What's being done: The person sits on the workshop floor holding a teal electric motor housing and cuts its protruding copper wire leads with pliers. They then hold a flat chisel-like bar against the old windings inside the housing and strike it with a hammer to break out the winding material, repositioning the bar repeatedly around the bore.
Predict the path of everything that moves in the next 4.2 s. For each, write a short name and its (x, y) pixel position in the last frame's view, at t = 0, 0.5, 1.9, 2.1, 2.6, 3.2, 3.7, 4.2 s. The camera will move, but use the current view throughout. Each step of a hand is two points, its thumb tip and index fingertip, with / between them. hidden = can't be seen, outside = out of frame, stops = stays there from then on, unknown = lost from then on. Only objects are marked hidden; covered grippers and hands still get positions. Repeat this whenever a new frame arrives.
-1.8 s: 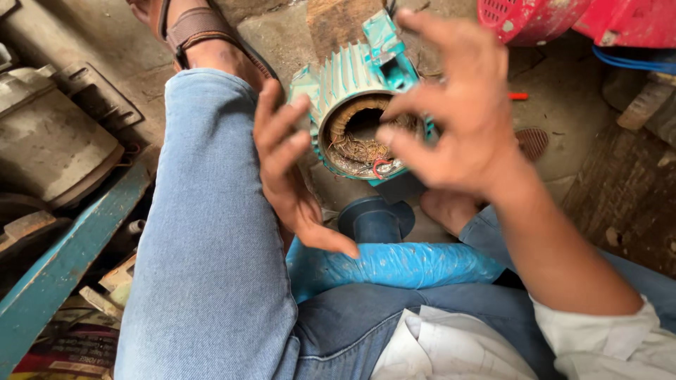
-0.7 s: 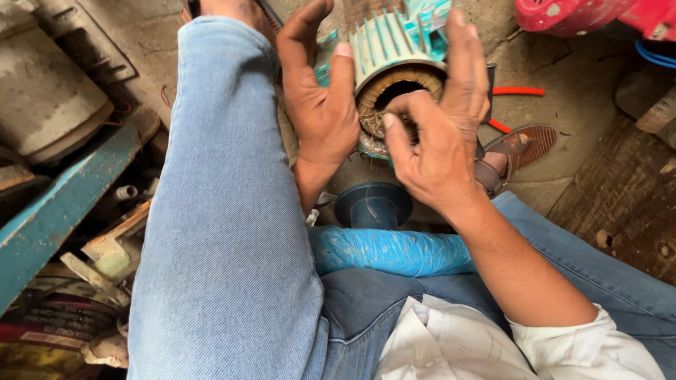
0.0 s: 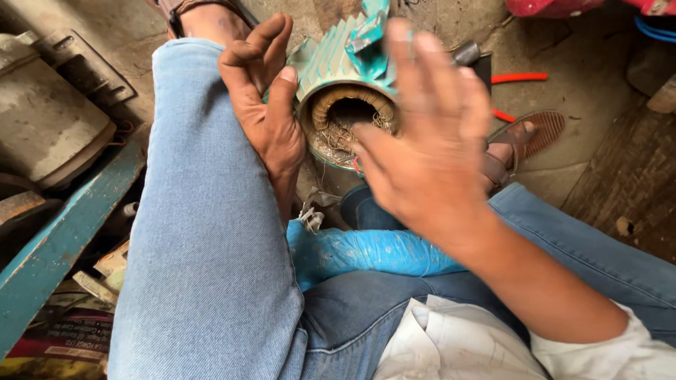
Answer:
teal electric motor housing: (346, 93) (353, 84) (360, 116) (361, 116) (405, 114) (375, 119) (405, 96) (389, 101)
left hand: (290, 73)/(261, 49) (311, 67)/(284, 56) (314, 108)/(284, 75) (316, 110)/(287, 75) (366, 120)/(341, 92) (335, 114)/(304, 65) (370, 58)/(346, 16) (396, 181)/(316, 117)
right hand: (349, 139)/(362, 125) (363, 126)/(375, 118) (416, 171)/(413, 129) (414, 175)/(412, 137) (433, 190)/(474, 125) (402, 210)/(438, 142) (424, 166)/(473, 88) (387, 175)/(409, 127)

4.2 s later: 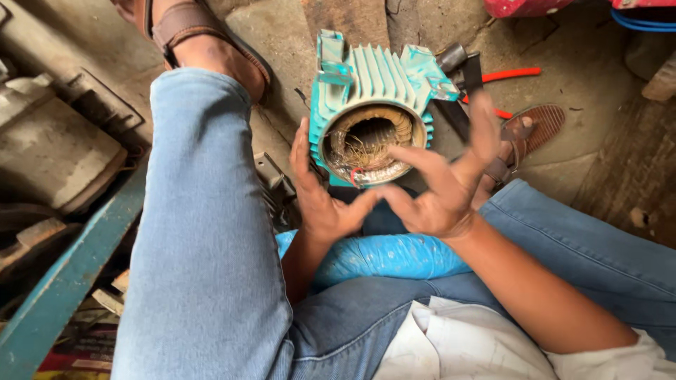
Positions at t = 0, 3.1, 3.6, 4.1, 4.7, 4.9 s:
teal electric motor housing: (372, 114) (374, 130) (386, 135) (384, 145) (395, 126) (396, 125)
pliers with red and cream handles: hidden hidden hidden hidden (467, 174) (440, 162)
left hand: (384, 190)/(301, 134) (388, 167)/(344, 121) (393, 155)/(360, 114) (350, 124)/(343, 91) (351, 87)/(341, 42) (354, 84)/(345, 40)

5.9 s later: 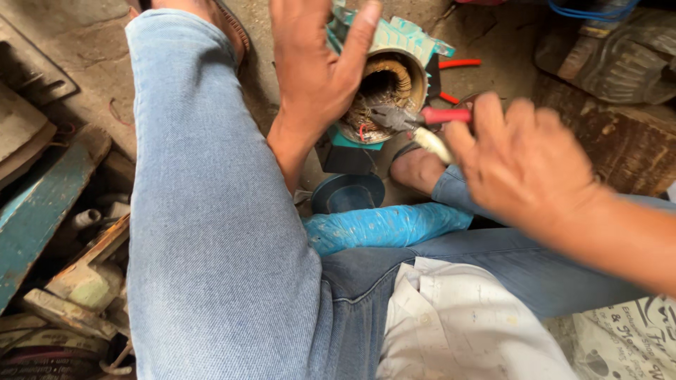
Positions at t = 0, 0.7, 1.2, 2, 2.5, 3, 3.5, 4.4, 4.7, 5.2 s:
teal electric motor housing: (382, 84) (379, 80) (391, 80) (381, 79) (377, 82) (383, 81) (372, 85) (369, 92) (378, 91) (377, 93)
pliers with red and cream handles: (425, 125) (410, 144) (438, 87) (424, 89) (417, 95) (407, 139) (382, 153) (391, 128) (409, 139) (434, 143)
left hand: (370, 13)/outside (370, 6)/(355, 10) (391, 34)/(392, 5) (346, 13)/(341, 3) (345, 21)/(340, 15) (336, 25)/(334, 31) (311, 42)/(316, 42) (336, 24)/(324, 13) (350, 115)/(355, 86) (354, 114)/(348, 96)
right hand: (468, 149)/(471, 134) (392, 169)/(409, 154) (437, 138)/(440, 104) (453, 111)/(445, 72) (449, 125)/(445, 88) (427, 183)/(435, 160) (385, 189)/(408, 178) (384, 175)/(392, 152) (420, 191)/(426, 176) (468, 196)/(443, 144)

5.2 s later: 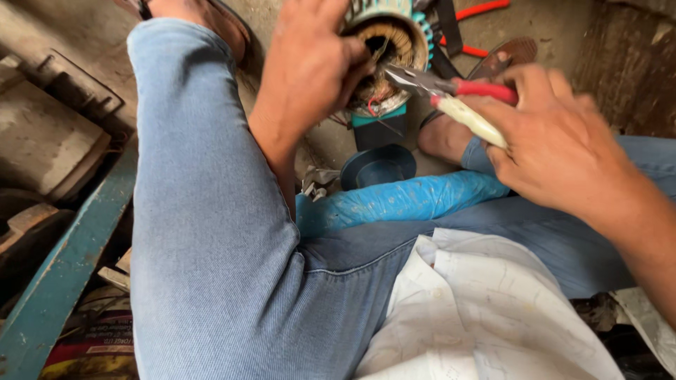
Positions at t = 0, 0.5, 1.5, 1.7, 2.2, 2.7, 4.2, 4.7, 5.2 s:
teal electric motor housing: (386, 53) (389, 56) (365, 54) (371, 51) (372, 39) (372, 37) (374, 33) (366, 36) (375, 35)
pliers with red and cream handles: (444, 95) (417, 87) (409, 113) (424, 91) outside (435, 19) (451, 91) (437, 101) (454, 90)
left hand: (364, 78)/(357, 60) (371, 64)/(365, 48) (327, 12)/outside (334, 27)/outside (352, 37)/outside (361, 28)/outside (359, 24)/outside (348, 19)/outside (367, 44)/(368, 1)
right hand: (492, 149)/(460, 96) (471, 132)/(447, 92) (418, 141)/(419, 131) (425, 143)/(427, 130) (539, 53)/outside (501, 18)/outside (494, 131)/(500, 102) (440, 122)/(441, 102) (444, 110)/(438, 86)

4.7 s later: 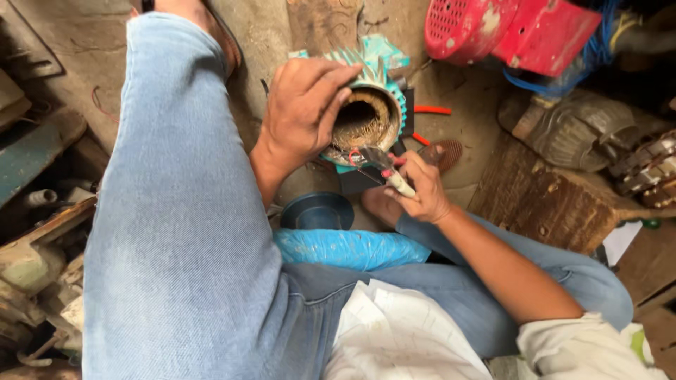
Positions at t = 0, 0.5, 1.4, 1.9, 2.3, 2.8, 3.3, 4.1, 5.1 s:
teal electric motor housing: (361, 108) (368, 109) (376, 108) (361, 113) (358, 107) (369, 110) stops
pliers with red and cream handles: (390, 171) (404, 166) (408, 158) (406, 157) (458, 107) (415, 142) (413, 157) (412, 104) (399, 114)
left hand: (350, 90)/(359, 65) (359, 113)/(370, 85) (375, 123)/(367, 108) (377, 101)/(364, 93) (349, 58)/(338, 43) (375, 57)/(364, 43) (372, 59)/(355, 69) (374, 57)/(364, 50) (378, 54)/(365, 49)
right hand: (388, 188)/(392, 173) (394, 180)/(392, 160) (432, 204)/(416, 164) (395, 184)/(402, 162) (496, 149)/(468, 115) (460, 154)/(433, 139) (402, 183)/(412, 163) (475, 119)/(430, 84) (454, 111)/(419, 92)

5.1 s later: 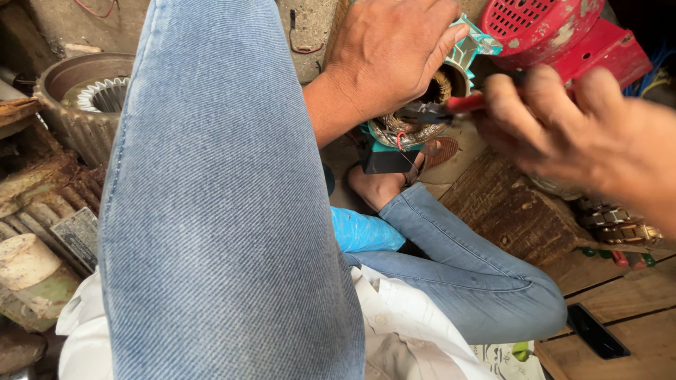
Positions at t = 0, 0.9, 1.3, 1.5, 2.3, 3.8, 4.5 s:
teal electric motor housing: (425, 93) (427, 88) (426, 87) (422, 88) (431, 87) (436, 81) (435, 82)
pliers with red and cream handles: (454, 108) (426, 159) (414, 160) (416, 156) (527, 116) (433, 160) (426, 168)
left hand: (460, 33)/(444, 21) (457, 28)/(441, 22) (455, 23)/(440, 19) (455, 27)/(445, 19) (441, 82)/(472, 47) (414, 95)/(409, 82) (422, 90)/(438, 76)
right hand: (515, 124)/(487, 92) (427, 184)/(436, 168) (392, 164)/(418, 136) (383, 156)/(391, 140) (531, 194)/(535, 129) (461, 220)/(417, 178) (430, 215)/(435, 184)

